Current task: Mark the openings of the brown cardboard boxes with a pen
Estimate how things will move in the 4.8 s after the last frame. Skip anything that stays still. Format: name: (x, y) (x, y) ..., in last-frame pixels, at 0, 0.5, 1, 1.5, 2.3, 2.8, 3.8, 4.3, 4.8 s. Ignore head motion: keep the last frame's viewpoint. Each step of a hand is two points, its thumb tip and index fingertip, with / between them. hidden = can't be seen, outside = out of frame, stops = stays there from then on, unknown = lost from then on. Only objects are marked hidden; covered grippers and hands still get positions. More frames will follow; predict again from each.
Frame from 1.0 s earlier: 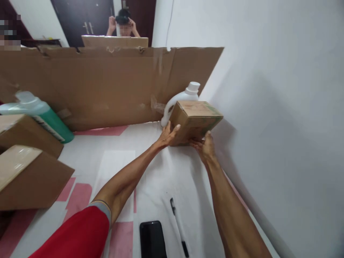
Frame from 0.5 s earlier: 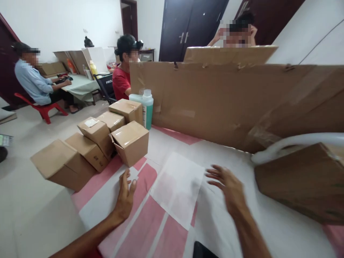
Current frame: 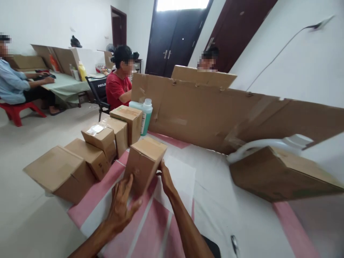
small taped cardboard box with a corner hole: (145, 163) (165, 189) (165, 192) (163, 203) (164, 224) (181, 248) (186, 257) (184, 254) (181, 251)
black and clear pen: (235, 247) (235, 247) (235, 247) (235, 247) (235, 247) (235, 247) outside outside outside
left hand: (138, 198)/(133, 175) (156, 203)/(155, 175) (157, 159)/(157, 154) (150, 160)/(154, 159) (192, 204)/(184, 193) (201, 211)/(197, 210) (197, 209)/(200, 215) (196, 207)/(199, 213) (196, 208)/(195, 210)
right hand: (162, 160)/(151, 166) (190, 206)/(177, 201) (183, 221)/(177, 211) (195, 231)/(188, 222) (204, 222)/(198, 199) (234, 249)/(233, 239) (229, 246)/(229, 242) outside outside

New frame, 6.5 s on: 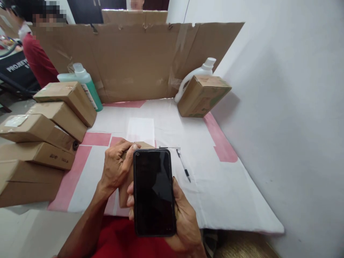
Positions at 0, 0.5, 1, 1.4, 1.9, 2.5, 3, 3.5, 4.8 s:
small taped cardboard box with a corner hole: (127, 183) (134, 178) (135, 161) (133, 151) (137, 152) (201, 129) (219, 108) (213, 110) (213, 110)
large cardboard box with an inked corner hole: (28, 183) (28, 183) (28, 183) (28, 183) (28, 183) (28, 183) (28, 183) (28, 183) (118, 156)
black smartphone: (154, 192) (167, 191) (172, 176) (168, 174) (171, 173) stops
left hand: (135, 145)/(141, 148) (134, 144)/(140, 147) (131, 130)/(135, 135) (132, 121)/(136, 127) (123, 146)/(130, 150) (187, 119)/(183, 117) (206, 104)/(204, 102) (128, 165)/(129, 158) (124, 190)/(113, 154)
right hand: (169, 175)/(136, 180) (182, 177)/(148, 178) (175, 166)/(176, 176) (174, 166)/(173, 167) (147, 166)/(147, 155) (217, 128)/(210, 127) (238, 112)/(225, 112) (172, 127)/(167, 131) (150, 154)/(141, 151)

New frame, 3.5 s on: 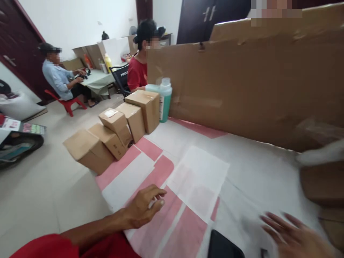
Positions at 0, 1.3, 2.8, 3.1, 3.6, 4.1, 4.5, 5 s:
large cardboard box with an inked corner hole: (86, 150) (172, 209) outside outside outside outside outside hidden
black and clear pen: (264, 253) (264, 253) hidden outside hidden hidden hidden outside
left hand: (167, 203)/(172, 194) (152, 248)/(162, 195) (222, 236)/(230, 190) (221, 229)/(226, 183) (222, 240)/(231, 193) (221, 243)/(233, 198) (212, 234)/(218, 189) unknown
right hand: (273, 205)/(256, 202) (205, 218)/(190, 197) outside/(330, 254) outside outside outside outside outside

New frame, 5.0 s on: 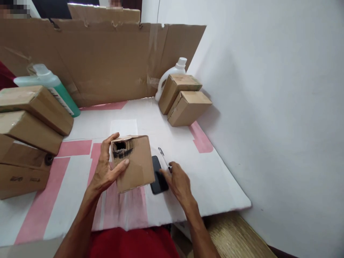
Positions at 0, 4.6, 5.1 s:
large cardboard box with an inked corner hole: hidden (209, 119) (195, 121)
right hand: (162, 171)/(166, 167) (231, 126)/(209, 128) (163, 151)/(159, 151)

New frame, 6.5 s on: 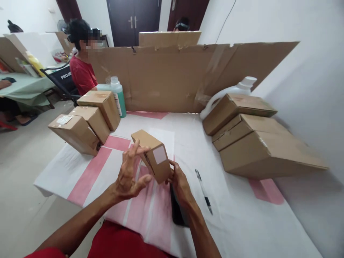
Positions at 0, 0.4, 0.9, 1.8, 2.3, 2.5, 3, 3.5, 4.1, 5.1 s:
flat cardboard box with a circled hole: (152, 156) (162, 155) (145, 190) (146, 192) (154, 192) (155, 192) (155, 196) (156, 192) (154, 195) hidden
black and clear pen: (204, 191) (204, 191) (204, 191) (204, 191) (211, 186) (198, 178) (175, 174) (198, 175) stops
black smartphone: (178, 209) (178, 209) (178, 209) (178, 209) (178, 209) (178, 209) (178, 209) (178, 209) (181, 199) (148, 181)
left hand: (150, 176)/(137, 141) (145, 145)/(145, 127) (141, 166)/(145, 154) (142, 167)/(141, 160) (144, 170)/(142, 157) (145, 181)/(141, 158) (148, 180)/(141, 159) (147, 179)/(141, 158) (148, 178)/(141, 158) unknown

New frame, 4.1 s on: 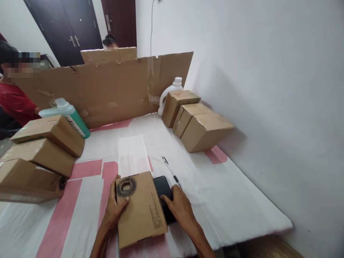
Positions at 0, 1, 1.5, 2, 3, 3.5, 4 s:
black smartphone: (164, 199) (117, 202) (119, 196) (135, 195) (163, 183) (163, 183) (162, 188)
right hand: (165, 194)/(168, 195) (132, 187)/(114, 203) (134, 184)/(116, 197) (144, 185)/(129, 193) (158, 185)/(166, 180) (157, 184)/(166, 185) (163, 194)/(163, 184)

